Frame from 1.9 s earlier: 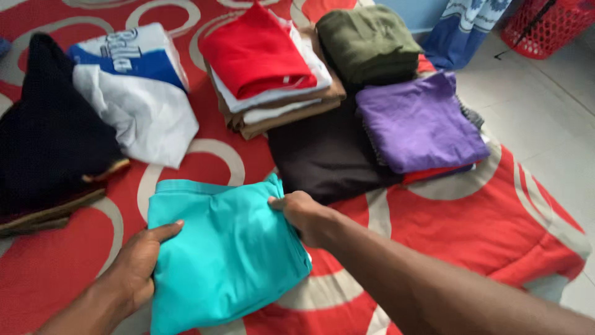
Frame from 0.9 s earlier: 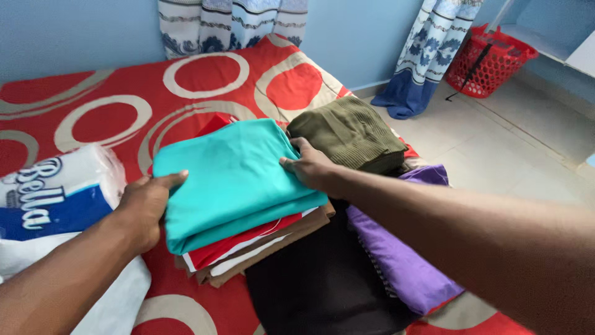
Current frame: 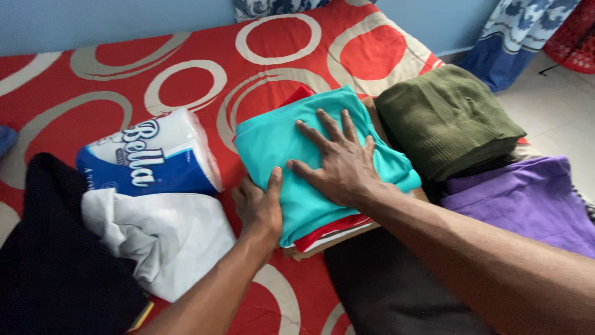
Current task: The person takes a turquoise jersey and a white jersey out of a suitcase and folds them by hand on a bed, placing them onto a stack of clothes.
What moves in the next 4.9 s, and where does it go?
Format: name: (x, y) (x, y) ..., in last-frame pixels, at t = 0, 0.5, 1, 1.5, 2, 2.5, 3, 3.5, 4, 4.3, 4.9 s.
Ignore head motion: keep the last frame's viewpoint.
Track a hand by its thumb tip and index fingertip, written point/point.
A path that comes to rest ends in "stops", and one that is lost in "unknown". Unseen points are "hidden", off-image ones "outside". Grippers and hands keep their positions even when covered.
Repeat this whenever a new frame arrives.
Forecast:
turquoise jersey: (316, 163) (334, 157) stops
white Liverpool jersey: (163, 237) (163, 237) (153, 232) (124, 252) hidden hidden hidden hidden hidden hidden hidden
left hand: (276, 173)/(250, 179) (160, 285)/(98, 271) (169, 264)/(172, 258) (154, 268)/(158, 245) unknown
right hand: (290, 169)/(300, 124) (198, 240)/(191, 184) (190, 332)/(181, 254) (169, 331)/(174, 255) unknown

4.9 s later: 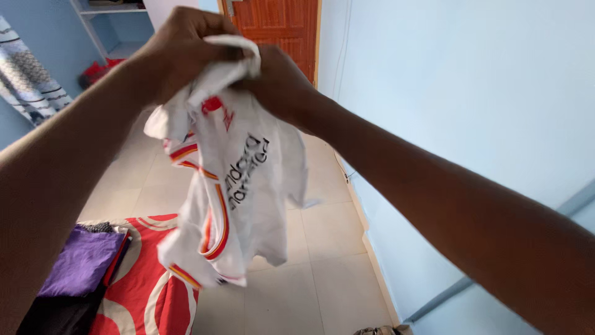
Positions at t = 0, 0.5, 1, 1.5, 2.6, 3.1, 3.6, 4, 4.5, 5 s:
white Liverpool jersey: (237, 172) (236, 151) (201, 150) (193, 181) outside outside outside outside outside outside
left hand: (237, 51)/(238, 49) (158, 92)/(168, 96) (168, 109)/(173, 91) (131, 232)/(150, 229) outside outside outside outside outside outside
right hand: (225, 90)/(225, 70) (236, 46)/(219, 61) (191, 80)/(178, 85) (176, 52)/(154, 63) (20, 201)/(4, 213) outside outside outside/(5, 334) outside outside

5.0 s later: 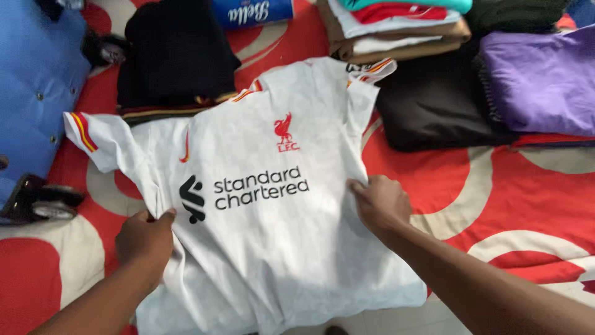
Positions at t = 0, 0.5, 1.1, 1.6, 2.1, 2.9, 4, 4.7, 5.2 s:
white Liverpool jersey: (265, 200) (252, 218) (256, 212) (259, 208) (251, 202) (251, 196) (258, 188) (260, 181) (262, 188)
left hand: (171, 215)/(162, 228) (143, 267)/(126, 264) (167, 197)/(143, 163) (218, 152)/(208, 148) (202, 133)/(208, 106) (142, 86)/(146, 89) (303, 119)/(298, 107) (273, 73)/(275, 63) (278, 92)/(305, 108)
right hand: (349, 184)/(370, 196) (355, 229)/(364, 234) (375, 154)/(373, 159) (392, 142)/(387, 150) (351, 115)/(360, 92) (324, 95)/(331, 86) (400, 113)/(380, 110) (403, 108)/(386, 108) (319, 171)/(317, 115)

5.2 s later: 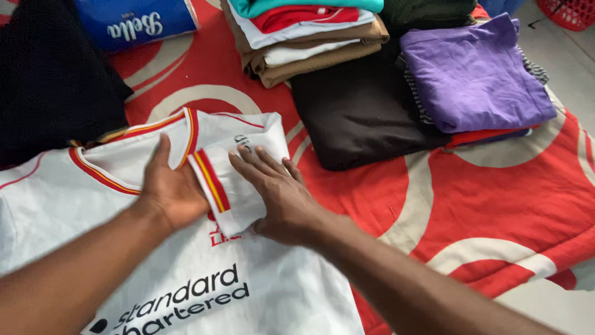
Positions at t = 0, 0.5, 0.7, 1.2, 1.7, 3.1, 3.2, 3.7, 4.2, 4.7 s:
white Liverpool jersey: (177, 274) (179, 276) (178, 272) (182, 275) (168, 289) (170, 290) (175, 284) (190, 284) (191, 279) (189, 278)
left hand: (179, 133)/(226, 144) (259, 142)/(242, 130) (271, 138)/(263, 133) (276, 133)/(289, 109) (134, 224)/(90, 209) outside/(1, 293) outside/(31, 293) outside (7, 202)/(7, 197) (11, 277)/outside
right hand: (258, 226)/(238, 153) (276, 227)/(268, 179) (294, 232)/(263, 181) (298, 243)/(246, 199) (277, 244)/(249, 193) (56, 255)/(64, 258) (51, 259)/(67, 270) (74, 299)/(82, 250) (71, 254)/(70, 195) (43, 301)/(61, 249)

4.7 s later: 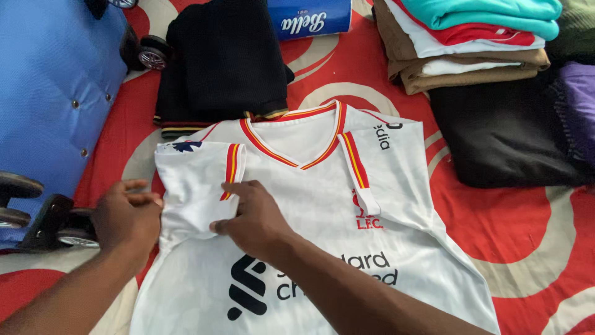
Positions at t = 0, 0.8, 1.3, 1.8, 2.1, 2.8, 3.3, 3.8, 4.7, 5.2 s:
white Liverpool jersey: (307, 247) (299, 246) (300, 248) (303, 226) (304, 201) (308, 274) (312, 274) (301, 247) (303, 245) (308, 244)
left hand: (168, 205)/(149, 185) (159, 235)/(155, 218) (193, 159)/(187, 153) (176, 107)/(187, 98) (149, 55)/(165, 51) (144, 307)/(160, 302) (202, 185)/(201, 212) (179, 152)/(183, 159) (182, 217)/(171, 206) (281, 259)/(280, 233)
right hand: (216, 230)/(225, 191) (392, 225)/(392, 192) (395, 143)/(401, 147) (428, 88)/(420, 85) (434, 38)/(433, 34) (458, 291)/(444, 277) (434, 178)/(411, 213) (412, 148)/(408, 149) (408, 217)/(399, 196) (416, 183)/(432, 177)

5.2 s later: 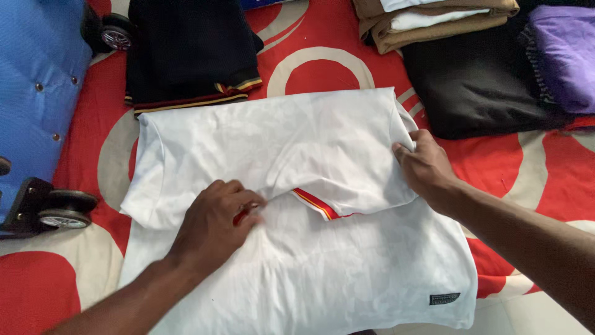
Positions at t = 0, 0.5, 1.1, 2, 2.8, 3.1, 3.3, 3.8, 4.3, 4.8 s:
white Liverpool jersey: (293, 214) (294, 215) (291, 206) (285, 156) (287, 195) (288, 201) (291, 200) (286, 197) (286, 197) (292, 205)
left hand: (264, 229)/(262, 204) (240, 228)/(261, 206) (180, 107)/(145, 123) (131, 23)/(115, 21) (140, 254)/(137, 239) (130, 284)/(145, 264) (137, 289)/(156, 270) (163, 243)/(147, 198) (228, 179)/(200, 151) (178, 210)/(137, 222)
right hand: (395, 143)/(412, 137) (410, 152)/(410, 118) (361, 112)/(400, 90) (383, 3)/(395, 6) (422, 226)/(419, 219) (432, 237)/(424, 231) (430, 241)/(424, 235) (444, 233)/(422, 216) (328, 170)/(343, 134) (363, 166)/(391, 134)

